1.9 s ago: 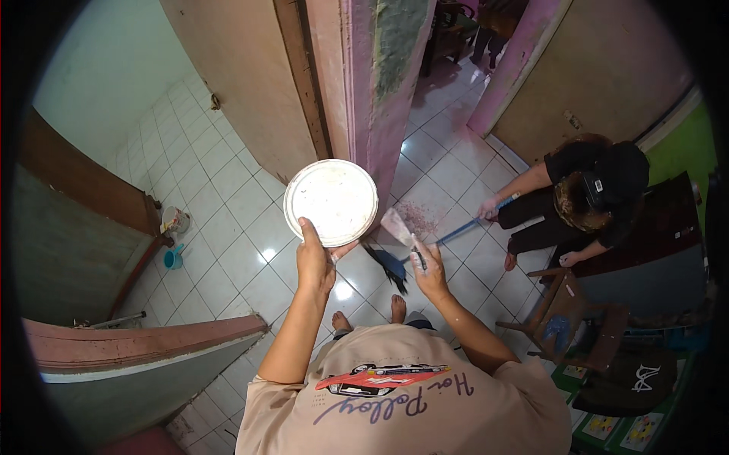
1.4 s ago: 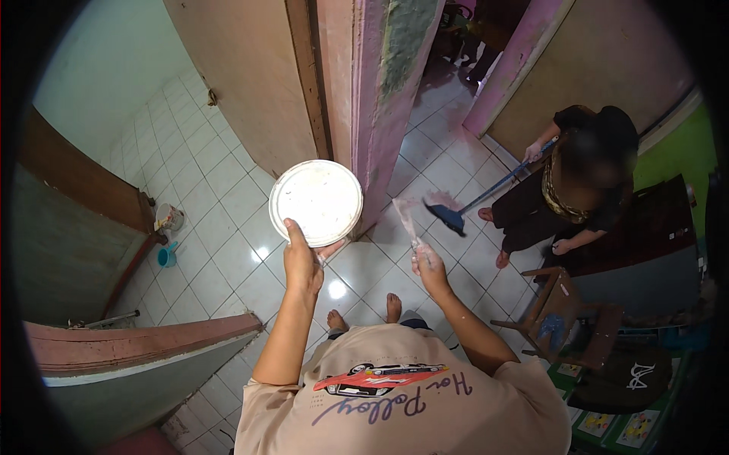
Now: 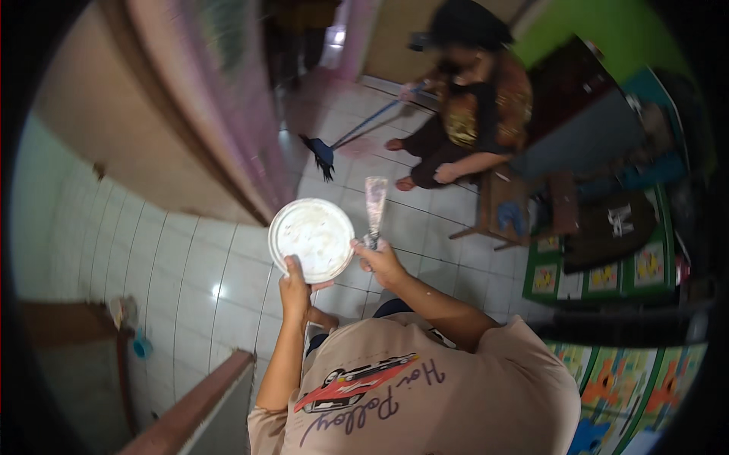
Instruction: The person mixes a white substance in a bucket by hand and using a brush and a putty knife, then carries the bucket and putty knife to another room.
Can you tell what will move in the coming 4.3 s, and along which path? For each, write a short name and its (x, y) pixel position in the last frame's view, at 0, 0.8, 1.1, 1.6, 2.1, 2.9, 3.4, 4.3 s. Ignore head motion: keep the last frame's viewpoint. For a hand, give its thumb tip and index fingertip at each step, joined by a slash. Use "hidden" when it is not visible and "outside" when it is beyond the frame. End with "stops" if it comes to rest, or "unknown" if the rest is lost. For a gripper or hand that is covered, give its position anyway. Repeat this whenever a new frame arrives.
round white plastic lid: (311, 240) (511, 238) (507, 222) (501, 224) (501, 224) hidden hidden hidden
putty knife with dark handle: (374, 218) (500, 269) (495, 247) (459, 275) (378, 255) (161, 261) (115, 249) (76, 274)
left hand: (287, 254)/(308, 256) (328, 279)/(320, 293) (344, 274)/(335, 289) (319, 293)/(312, 301) (256, 393)/(266, 396) (138, 324)/(149, 328) (156, 366)/(167, 368) (109, 319)/(117, 320)
right hand: (356, 241)/(360, 246) (497, 261)/(495, 265) (500, 242)/(497, 244) (459, 274)/(458, 283) (388, 262)/(393, 258) (169, 261)/(172, 259) (119, 248)/(122, 245) (73, 266)/(75, 264)

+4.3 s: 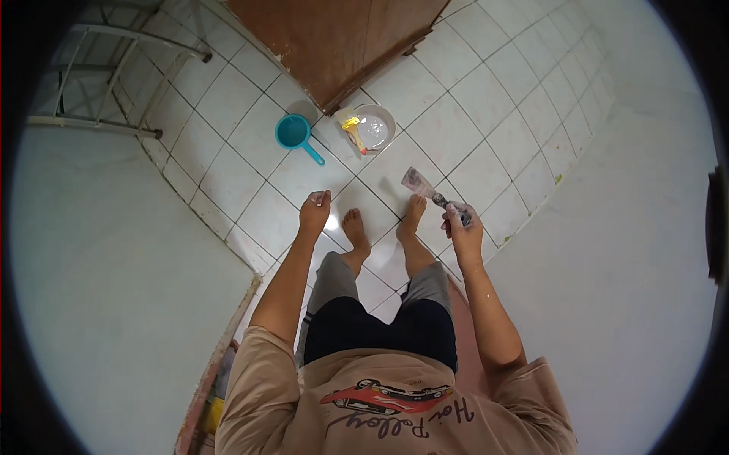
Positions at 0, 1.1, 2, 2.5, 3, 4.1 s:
putty knife with dark handle: (433, 196) (386, 120) (397, 119) (388, 126) (386, 126) (392, 124)
wide paintbrush with yellow handle: (351, 126) (350, 123) (367, 114) (373, 111) stops
left hand: (328, 192)/(324, 195) (361, 139)/(348, 140) (369, 128)/(362, 124) (373, 124)/(367, 123) stops
right hand: (449, 207)/(449, 207) (394, 121)/(397, 119) (400, 122)/(405, 119) (397, 131)/(395, 124) (395, 130)/(392, 125) (399, 130)/(399, 127)

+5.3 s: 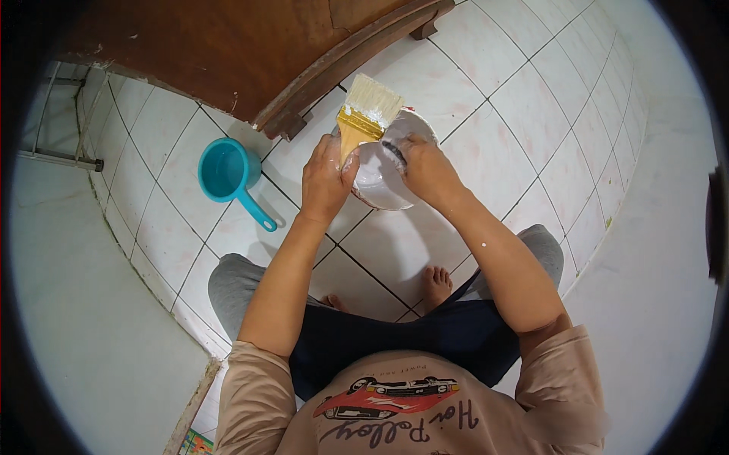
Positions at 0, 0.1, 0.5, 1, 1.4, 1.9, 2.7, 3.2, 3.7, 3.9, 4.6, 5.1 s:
putty knife with dark handle: (388, 148) (385, 162) (400, 151) (388, 154) (390, 140) (404, 144) (400, 160) (391, 164) (390, 163) (385, 176) (386, 158) (394, 169)
right hand: (401, 162)/(400, 150) (402, 171)/(394, 157) (412, 164)/(405, 151) (406, 165)/(395, 154) (411, 157)/(401, 146) (417, 162)/(415, 144) (412, 169)/(413, 165) (410, 173)/(408, 169) (409, 174)/(405, 171) (405, 180)/(397, 170) (405, 173)/(403, 163) (411, 180)/(404, 171)

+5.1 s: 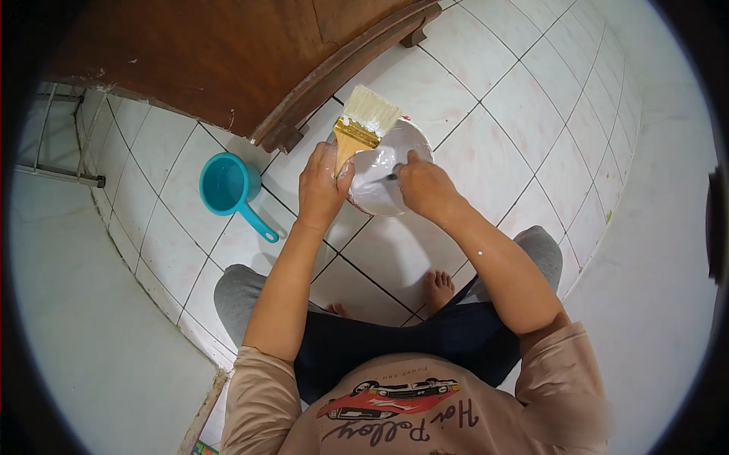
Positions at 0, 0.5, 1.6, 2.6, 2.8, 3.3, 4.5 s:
putty knife with dark handle: (390, 176) (396, 160) (397, 174) (388, 172) (379, 157) (384, 168) (387, 177)
right hand: (407, 187)/(399, 178) (412, 173)/(412, 168) (408, 177)/(412, 172) (406, 175)/(403, 165) (399, 175)/(395, 168) (401, 181)/(392, 171) (401, 185)/(405, 179)

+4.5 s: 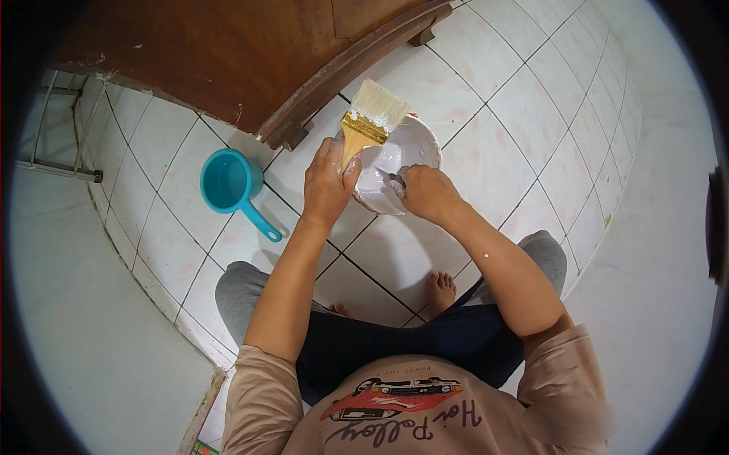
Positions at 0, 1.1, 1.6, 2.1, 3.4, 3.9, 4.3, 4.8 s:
putty knife with dark handle: (393, 177) (401, 159) (399, 164) (387, 182) (389, 167) (373, 184) (379, 171) (369, 175)
right hand: (408, 185)/(411, 180) (415, 173)/(415, 170) (416, 179)/(416, 170) (405, 190)/(402, 179) (400, 184)/(402, 176) (392, 191)/(389, 180) (394, 189)/(387, 169) (390, 193)/(382, 177)

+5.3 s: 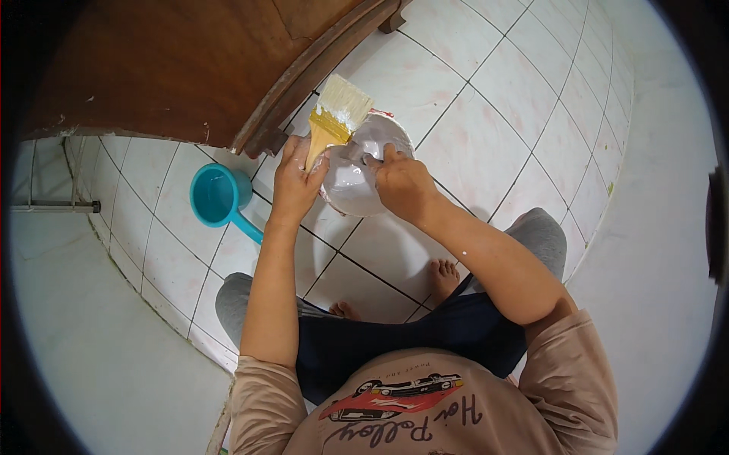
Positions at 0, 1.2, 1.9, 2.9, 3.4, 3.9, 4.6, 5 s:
putty knife with dark handle: (366, 158) (368, 168) (374, 157) (363, 187) (378, 150) (360, 184) (374, 151) (359, 158)
right hand: (385, 177)/(374, 158) (376, 183)/(377, 172) (386, 177)/(381, 162) (376, 195)/(380, 187) (383, 164)/(390, 156) (371, 193)/(379, 191) (387, 163)/(390, 156) (373, 179)/(370, 163)

